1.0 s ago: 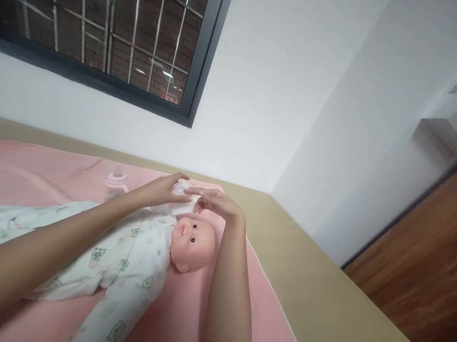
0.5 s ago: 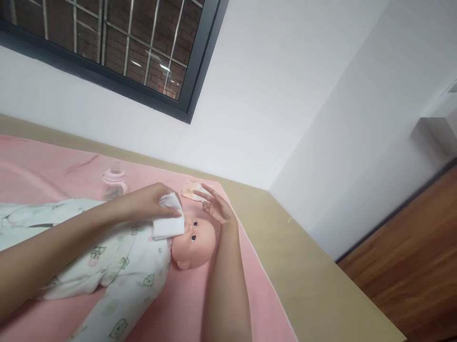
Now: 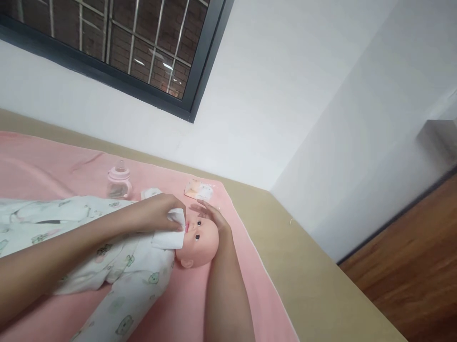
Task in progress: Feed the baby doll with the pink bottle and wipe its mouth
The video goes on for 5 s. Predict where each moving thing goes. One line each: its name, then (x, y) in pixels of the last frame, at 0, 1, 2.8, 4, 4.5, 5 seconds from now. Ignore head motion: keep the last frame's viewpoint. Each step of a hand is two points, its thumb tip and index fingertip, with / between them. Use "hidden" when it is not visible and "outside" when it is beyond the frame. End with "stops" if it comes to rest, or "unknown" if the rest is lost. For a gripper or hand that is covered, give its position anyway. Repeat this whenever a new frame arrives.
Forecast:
white folded wipe: (171, 231) (174, 223) (180, 229) hidden (137, 228) hidden

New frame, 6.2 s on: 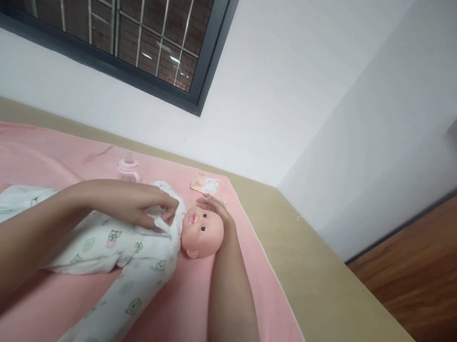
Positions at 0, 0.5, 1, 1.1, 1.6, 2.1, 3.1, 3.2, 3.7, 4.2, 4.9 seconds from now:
white folded wipe: (161, 220) (175, 214) (181, 216) (181, 216) (183, 209) (187, 207) (188, 212) (188, 212) (188, 208) (182, 215) (184, 210)
left hand: (159, 226)/(161, 223) (185, 217)/(188, 217) (188, 218)/(189, 220) (188, 218)/(189, 221) (184, 211)/(187, 213) (187, 207)/(191, 210) (192, 213)/(194, 215) (192, 212)/(194, 214) (193, 207)/(194, 208) (188, 218)/(190, 219) (187, 211)/(189, 211)

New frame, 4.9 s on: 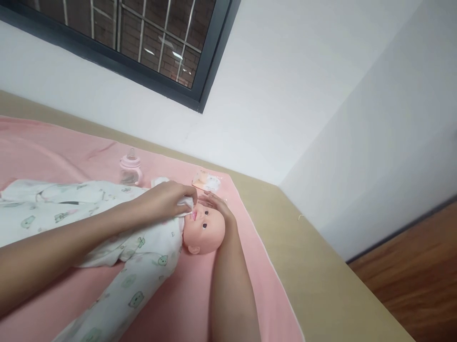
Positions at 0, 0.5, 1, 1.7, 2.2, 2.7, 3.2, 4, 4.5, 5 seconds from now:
left hand: (188, 207)/(191, 207) (189, 204)/(197, 201) (194, 206)/(201, 200) (194, 204)/(200, 200) (190, 210)/(190, 211) (187, 212)/(190, 212) (187, 206)/(193, 203) (192, 203)/(197, 199) (195, 210)/(201, 207) (194, 201)/(200, 195)

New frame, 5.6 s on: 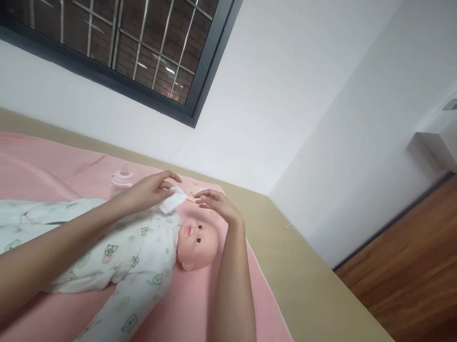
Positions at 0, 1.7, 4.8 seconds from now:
white folded wipe: (174, 199) (202, 218) (203, 219)
left hand: (177, 191)/(179, 184) (161, 171)/(158, 159) (131, 185)/(130, 176)
right hand: (201, 198)/(196, 197) (205, 224)/(209, 215) (213, 204)/(214, 198)

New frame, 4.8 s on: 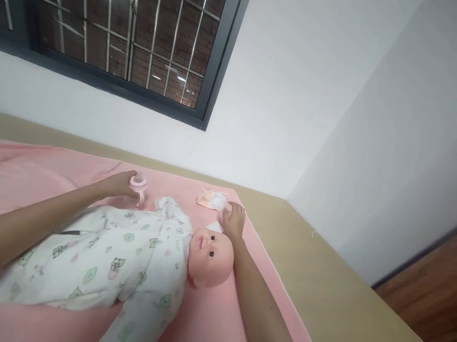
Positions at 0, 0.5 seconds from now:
pink baby bottle: (136, 189) (152, 177)
left hand: (142, 192)/(141, 183) (158, 183)/(157, 163)

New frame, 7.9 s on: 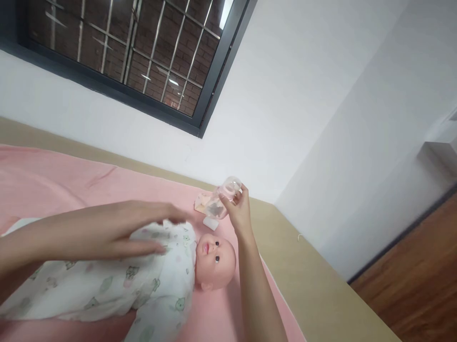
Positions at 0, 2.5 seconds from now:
pink baby bottle: (224, 199) (112, 194)
clear bottle cap: (233, 185) (116, 177)
left hand: (164, 251)/(185, 226) (112, 184)/(100, 158)
right hand: (222, 195)/(236, 183) (230, 221)/(241, 217)

